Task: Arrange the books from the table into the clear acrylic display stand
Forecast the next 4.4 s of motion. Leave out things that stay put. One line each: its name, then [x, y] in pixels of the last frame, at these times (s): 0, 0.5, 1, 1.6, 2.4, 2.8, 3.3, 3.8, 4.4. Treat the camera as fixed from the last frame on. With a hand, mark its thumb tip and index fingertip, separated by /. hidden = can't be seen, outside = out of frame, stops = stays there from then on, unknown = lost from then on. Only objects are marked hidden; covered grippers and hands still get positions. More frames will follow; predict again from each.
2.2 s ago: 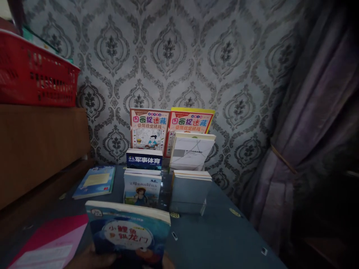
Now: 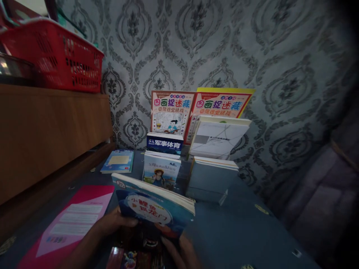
blue carp storybook stack: [151, 208] [151, 208] [153, 182] [152, 85] [233, 96] [239, 100] [248, 57] [243, 41] [237, 98]
left hand: [136, 223]/[144, 211] [137, 223]/[144, 211] [149, 187]/[149, 175] [155, 108]/[149, 92] [213, 116]/[209, 111] [218, 113]/[214, 112] [224, 82]/[216, 73] [219, 72]/[217, 60] [220, 107]/[216, 112]

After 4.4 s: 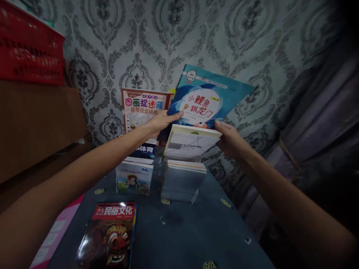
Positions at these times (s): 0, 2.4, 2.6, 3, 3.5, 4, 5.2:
blue carp storybook stack: [203, 103] [191, 122] [192, 121] [190, 119] [183, 118] [158, 128] [142, 127]
right hand: [213, 121]/[209, 127] [217, 135]/[202, 139] [221, 129]/[205, 133] [211, 127]/[206, 121] [194, 129]/[195, 124] [193, 128]/[193, 122] [157, 148]/[153, 138]

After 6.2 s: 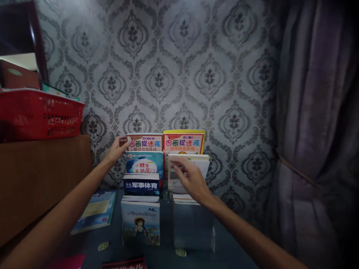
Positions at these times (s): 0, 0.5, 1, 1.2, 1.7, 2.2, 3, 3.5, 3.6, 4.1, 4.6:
left hand: [131, 140]/[128, 139] [135, 144]/[126, 134] [137, 149]/[133, 138] [137, 150]/[134, 140] [136, 142]/[133, 138] [139, 149]/[140, 149] [134, 137]/[130, 134] [154, 134]/[155, 131] [161, 133]/[163, 129] [167, 142]/[170, 134] [165, 130]/[162, 128]
right hand: [176, 164]/[170, 161] [194, 140]/[192, 134] [193, 141]/[194, 140] [192, 141]/[192, 143] [202, 134]/[199, 140] [197, 137]/[198, 140] [193, 140]/[195, 140] [194, 139]/[195, 140] [194, 140]/[195, 140] [203, 134]/[200, 139] [197, 138]/[195, 137]

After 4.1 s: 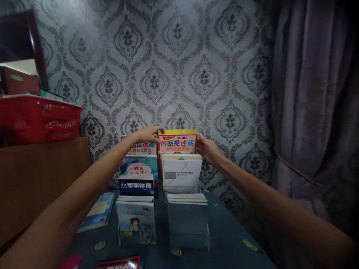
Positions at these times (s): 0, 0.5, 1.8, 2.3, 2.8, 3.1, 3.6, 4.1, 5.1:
red picture puzzle book: [178, 145] [178, 144] [178, 145] [181, 144] [184, 122] [175, 108] [140, 150] [135, 161] [139, 166]
left hand: [160, 142]/[164, 135] [158, 131]/[156, 129] [154, 137]/[156, 135] [159, 136]/[160, 130] unknown
right hand: [196, 134]/[193, 139] [190, 138]/[188, 137] [187, 140]/[188, 140] [191, 135]/[191, 136] [199, 109]/[198, 105] [194, 92]/[191, 87] [150, 138]/[146, 137] [146, 156]/[143, 157] [153, 164]/[154, 164]

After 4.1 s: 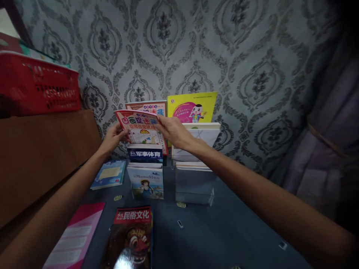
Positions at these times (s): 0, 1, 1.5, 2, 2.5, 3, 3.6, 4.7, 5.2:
yellow workbook: [192, 111] [192, 111] [192, 111] [192, 111] [192, 111] [190, 114] [193, 115] [201, 109] [196, 110]
left hand: [131, 130]/[130, 125] [136, 138]/[137, 137] [134, 138]/[133, 141] [134, 138]/[134, 139] [133, 139]/[132, 136] [138, 104]/[133, 99] [158, 112]/[154, 110] [159, 110]/[153, 110] [159, 107]/[153, 108]
right hand: [155, 125]/[152, 125] [162, 134]/[163, 133] [165, 132]/[165, 133] unknown

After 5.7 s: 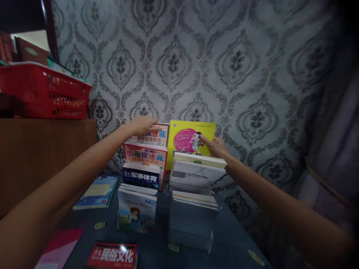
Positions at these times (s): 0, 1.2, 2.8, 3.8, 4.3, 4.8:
pink picture puzzle book: [61, 249] [61, 249] outside outside [87, 220] [95, 215]
left hand: [161, 128]/[155, 127] [184, 161]/[188, 152] [33, 253]/[20, 247] [18, 263]/[29, 264] [35, 246]/[46, 244] [48, 234]/[45, 246]
right hand: [197, 135]/[199, 135] [207, 166]/[204, 166] [141, 266]/[138, 257] outside [105, 223]/[107, 226] [113, 217]/[117, 223]

